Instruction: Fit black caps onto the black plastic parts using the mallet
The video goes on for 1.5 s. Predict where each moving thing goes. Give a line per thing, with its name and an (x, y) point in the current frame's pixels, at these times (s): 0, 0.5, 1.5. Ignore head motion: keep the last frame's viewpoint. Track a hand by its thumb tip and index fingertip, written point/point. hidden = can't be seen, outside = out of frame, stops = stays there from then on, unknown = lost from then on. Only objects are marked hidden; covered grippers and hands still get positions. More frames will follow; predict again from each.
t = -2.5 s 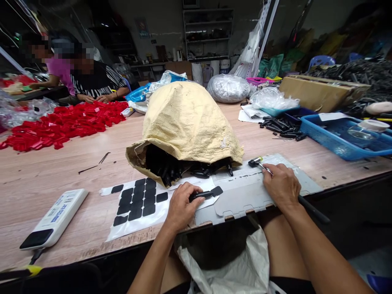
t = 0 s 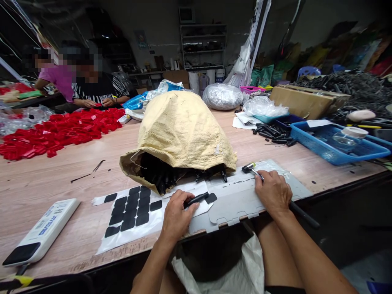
small mallet with black grip: (262, 178) (236, 201) (245, 195)
right hand: (258, 175)/(258, 173) (229, 196)/(223, 189) (239, 192)/(234, 183)

